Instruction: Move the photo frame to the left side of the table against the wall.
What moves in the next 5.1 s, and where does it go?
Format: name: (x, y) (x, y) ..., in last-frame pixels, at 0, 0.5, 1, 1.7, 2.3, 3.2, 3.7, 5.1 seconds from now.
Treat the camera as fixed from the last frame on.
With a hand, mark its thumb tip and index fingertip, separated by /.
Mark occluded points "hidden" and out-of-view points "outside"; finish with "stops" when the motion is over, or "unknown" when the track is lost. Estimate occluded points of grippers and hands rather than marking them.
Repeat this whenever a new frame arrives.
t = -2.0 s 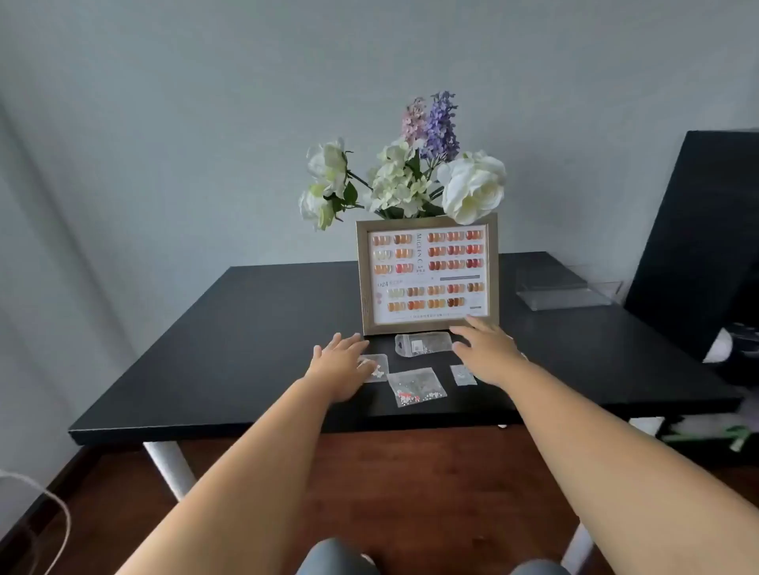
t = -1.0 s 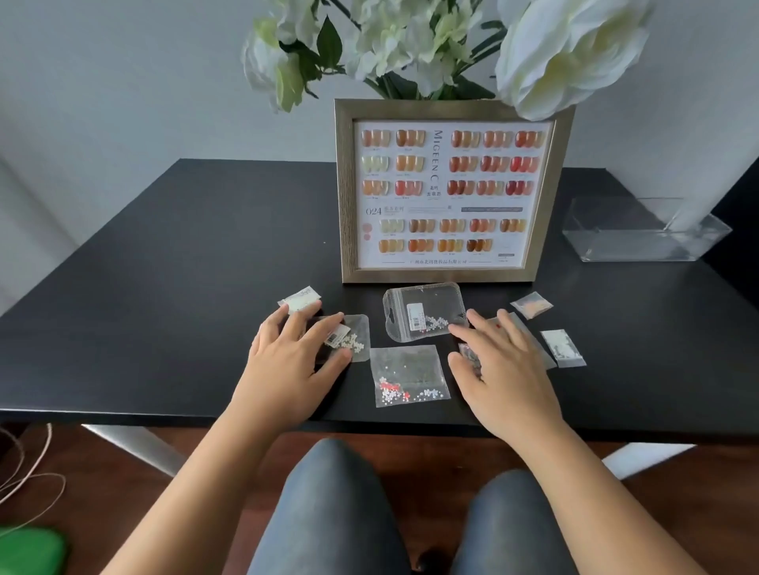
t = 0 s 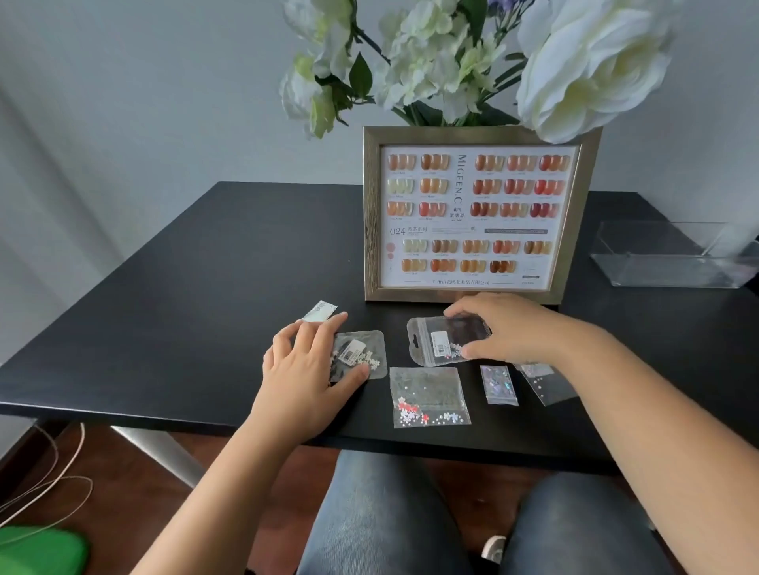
gold photo frame with nail color chart: (474, 217) (474, 217) (474, 217) (474, 217) (474, 217) (406, 199) (249, 207) (288, 138)
clear zip pouch of white flower charms: (357, 354) (357, 354) (378, 329) (391, 340) stops
clear zip pouch with hang tab and pale charms: (446, 339) (445, 328) (510, 319) (477, 326) (472, 319) stops
left hand: (364, 360)/(340, 310) (369, 361)/(352, 317) (372, 335)/(381, 303) (385, 327)/(385, 295) (365, 263)/(356, 226) (298, 255)/(298, 203) (151, 243)/(154, 212) (224, 167)/(224, 147)
right hand: (458, 348)/(441, 309) (457, 334)/(440, 305) (522, 322)/(511, 308) (489, 318)/(485, 285) (593, 230)/(583, 217) (516, 219)/(518, 195) (334, 213)/(342, 199) (358, 156)/(375, 156)

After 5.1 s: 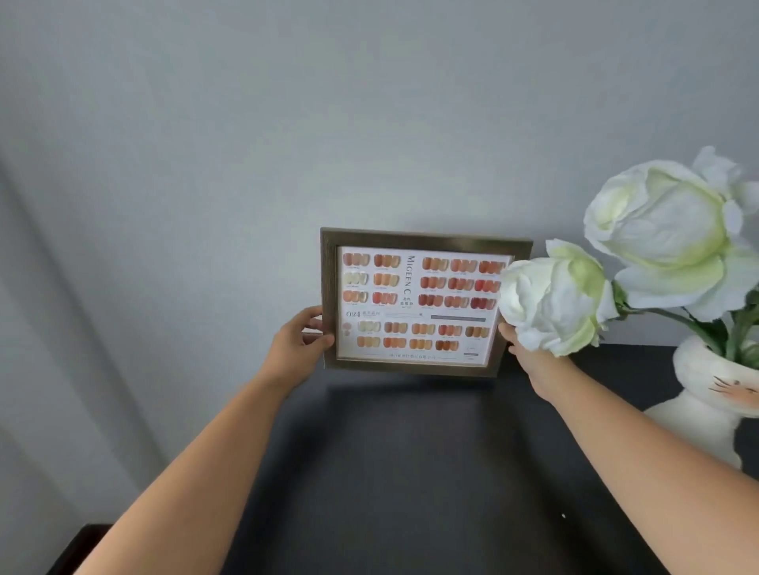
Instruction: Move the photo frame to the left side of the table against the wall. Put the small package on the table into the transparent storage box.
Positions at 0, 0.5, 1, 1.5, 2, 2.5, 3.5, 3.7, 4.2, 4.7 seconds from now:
gold photo frame with nail color chart: (421, 305) (419, 318) (421, 325) stops
left hand: (328, 337)/(335, 315) (332, 370)/(342, 343) (348, 444)/(313, 397) outside outside outside outside outside outside outside
right hand: (506, 323)/(515, 316) (496, 344)/(498, 326) (515, 444)/(502, 409) outside outside outside outside outside outside outside

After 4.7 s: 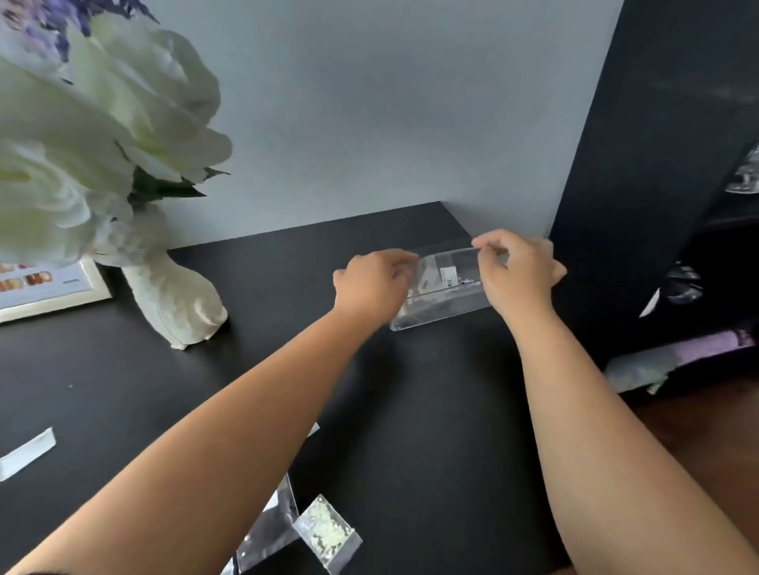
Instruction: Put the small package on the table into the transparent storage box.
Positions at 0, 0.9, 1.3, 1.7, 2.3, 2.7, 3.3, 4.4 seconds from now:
clear zip pouch of white flower charms: (421, 296) (413, 311) (413, 311) (413, 311) (413, 311) hidden hidden hidden
clear zip pouch with hang tab and pale charms: (457, 275) (426, 309) (426, 309) (426, 309) (426, 309) hidden hidden hidden
square clear bag of red and white charms: outside outside outside outside (115, 520) (202, 395) (412, 249) (420, 301)
long clear bag of charms with white label: (270, 525) (270, 525) (270, 525) (255, 494) (244, 420) (390, 262) (472, 265) (456, 293)
left hand: (394, 267)/(419, 258) (268, 400)/(284, 372) outside/(124, 508) outside/(89, 566) (111, 570)/(73, 475) (208, 423)/(166, 356) (400, 251)/(408, 239) (332, 297)/(339, 280)
right hand: (492, 246)/(473, 243) (441, 264)/(422, 255) (258, 472)/(287, 436) (221, 527)/(287, 462) (245, 449)/(246, 449) (414, 283)/(394, 258) (497, 249)/(482, 260) (491, 241)/(468, 238)

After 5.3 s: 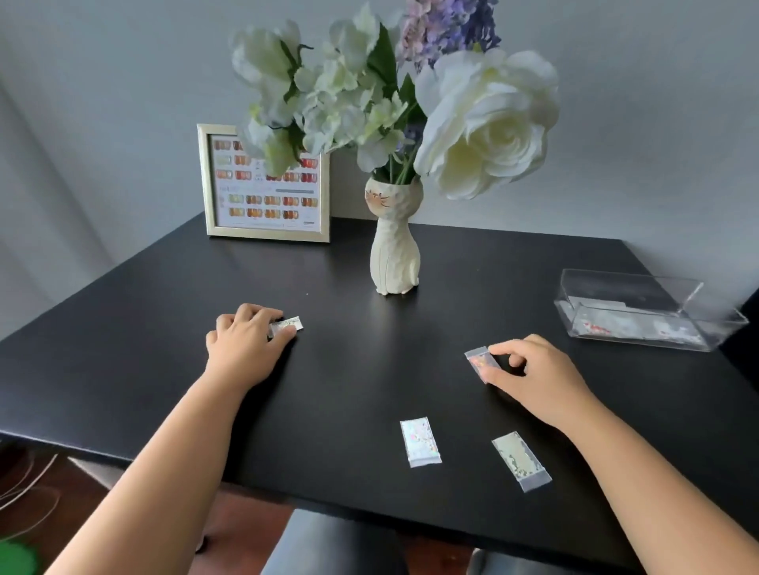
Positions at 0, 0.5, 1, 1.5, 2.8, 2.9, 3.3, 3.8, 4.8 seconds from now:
small white sequin packet: (286, 326) (356, 344) (480, 325) (612, 284) hidden hidden hidden hidden hidden
small orange sequin packet: (483, 363) (490, 355) (628, 294) (700, 297) hidden hidden hidden hidden hidden
small iridescent blue sequin packet: (420, 441) (420, 441) (420, 441) (420, 441) (420, 441) (425, 444) (435, 439) (470, 396) (616, 278)
small pale green sequin packet: (521, 461) (521, 461) (521, 461) (521, 461) (521, 461) (518, 458) (525, 440) (594, 384) (684, 294)
left hand: (291, 324)/(283, 316) (361, 340)/(361, 324) (460, 338)/(481, 339) (604, 287)/(616, 277) (426, 469)/(429, 419) (428, 466)/(431, 419) (442, 455)/(457, 411) (484, 408)/(486, 401) (618, 275)/(625, 264)
right hand: (482, 368)/(485, 355) (493, 365)/(497, 346) (640, 306)/(633, 301) (718, 303)/(709, 286) (531, 453)/(574, 445) (514, 473)/(565, 454) (518, 453)/(532, 463) (584, 394)/(583, 382) (692, 294)/(684, 275)

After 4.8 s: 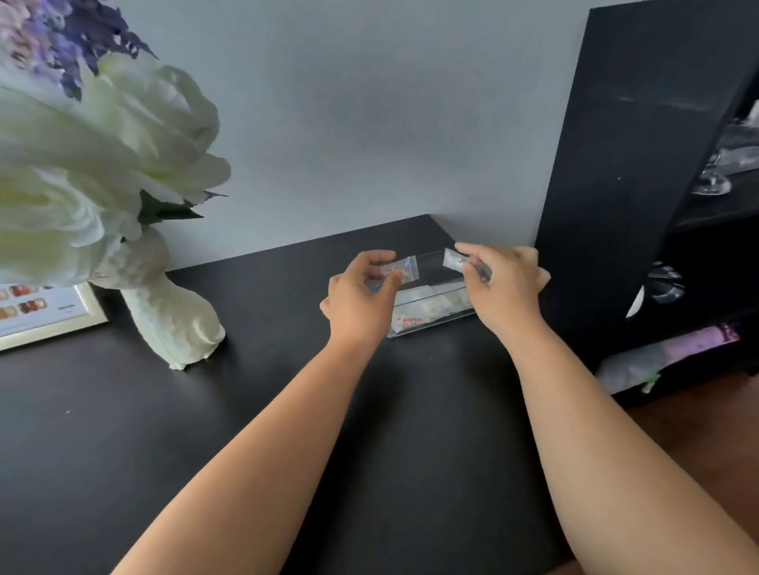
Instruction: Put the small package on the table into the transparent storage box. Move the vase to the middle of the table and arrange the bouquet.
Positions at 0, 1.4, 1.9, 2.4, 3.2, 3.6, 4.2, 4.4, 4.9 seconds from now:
white cat-shaped vase: (160, 303) (160, 303) (160, 303) (161, 294) (165, 297) (164, 295) (174, 279) (178, 272) (186, 257)
bouquet of white, pink and purple flowers: (83, 130) (83, 130) (83, 130) (148, 130) (166, 135) (156, 136) (153, 130) (153, 128) (162, 116)
large white rose: (53, 202) (53, 202) (53, 202) (117, 150) (172, 112) (191, 111) (220, 106) (231, 102) (254, 105)
left hand: (397, 268)/(397, 256) (304, 369)/(296, 339) (146, 379)/(131, 364) (167, 333)/(150, 329) (164, 355)/(150, 327) (163, 339)/(143, 299) (171, 323)/(152, 286) (174, 316)/(156, 278) (184, 299)/(165, 261)
right hand: (468, 261)/(457, 245) (353, 334)/(338, 310) (238, 358)/(246, 328) (179, 330)/(197, 286) (192, 352)/(208, 293) (199, 349)/(208, 296) (197, 332)/(211, 277) (200, 323)/(216, 272) (205, 308)/(219, 258)

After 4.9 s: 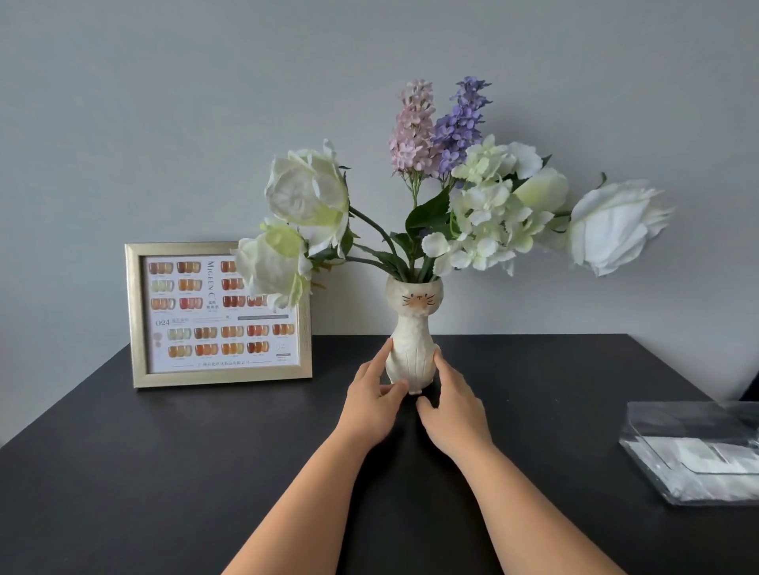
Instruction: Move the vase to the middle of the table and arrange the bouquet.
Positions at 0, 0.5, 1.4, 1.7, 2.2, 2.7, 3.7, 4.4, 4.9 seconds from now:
bouquet of white, pink and purple flowers: (445, 207) (442, 204) (438, 195) (438, 195) (418, 195) (419, 219) (426, 224) (431, 224) (420, 231)
large white rose: (617, 226) (597, 217) (593, 213) (593, 213) (593, 213) (593, 213) (508, 336) (658, 269) (464, 123)
left hand: (403, 381)/(392, 336) (401, 366)/(393, 323) (356, 313)/(347, 279) (342, 202)/(283, 138) (375, 210)/(361, 166) (382, 234)/(381, 199) (366, 253)/(363, 210) (442, 299)/(437, 242) (416, 276)/(415, 238)
right hand: (418, 394)/(441, 344) (415, 376)/(435, 337) (463, 330)/(478, 296) (419, 226)/(485, 142) (422, 208)/(429, 158) (420, 263)/(413, 231) (472, 315)/(459, 327) (558, 245)/(557, 242) (465, 184)/(474, 201)

